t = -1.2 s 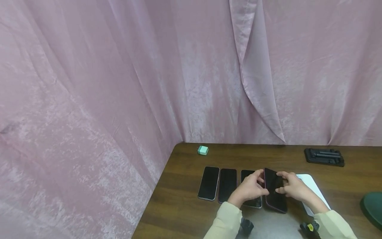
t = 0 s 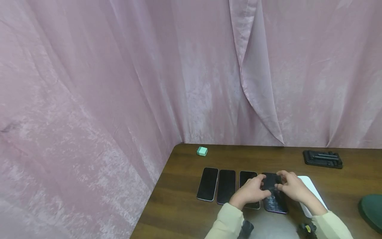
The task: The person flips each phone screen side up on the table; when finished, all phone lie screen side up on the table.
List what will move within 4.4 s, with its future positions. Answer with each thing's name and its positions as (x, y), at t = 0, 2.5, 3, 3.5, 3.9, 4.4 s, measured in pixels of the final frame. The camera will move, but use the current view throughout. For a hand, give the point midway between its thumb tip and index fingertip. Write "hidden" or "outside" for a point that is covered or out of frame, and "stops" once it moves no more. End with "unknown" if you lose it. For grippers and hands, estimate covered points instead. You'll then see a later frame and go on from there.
white-backed smartphone: (312, 195) (309, 197) (311, 196) (311, 194) (307, 192) (304, 191)
right hand: (274, 178) (300, 176) (306, 177) (310, 176) (307, 173) (302, 174)

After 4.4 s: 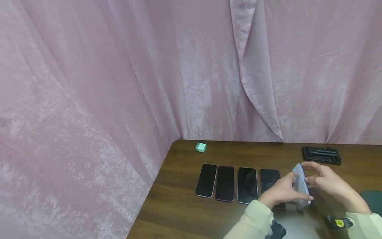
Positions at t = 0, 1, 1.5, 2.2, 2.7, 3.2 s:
left hand: (301, 185) (295, 191) unknown
right hand: (301, 171) (291, 175) (295, 179) (298, 181) stops

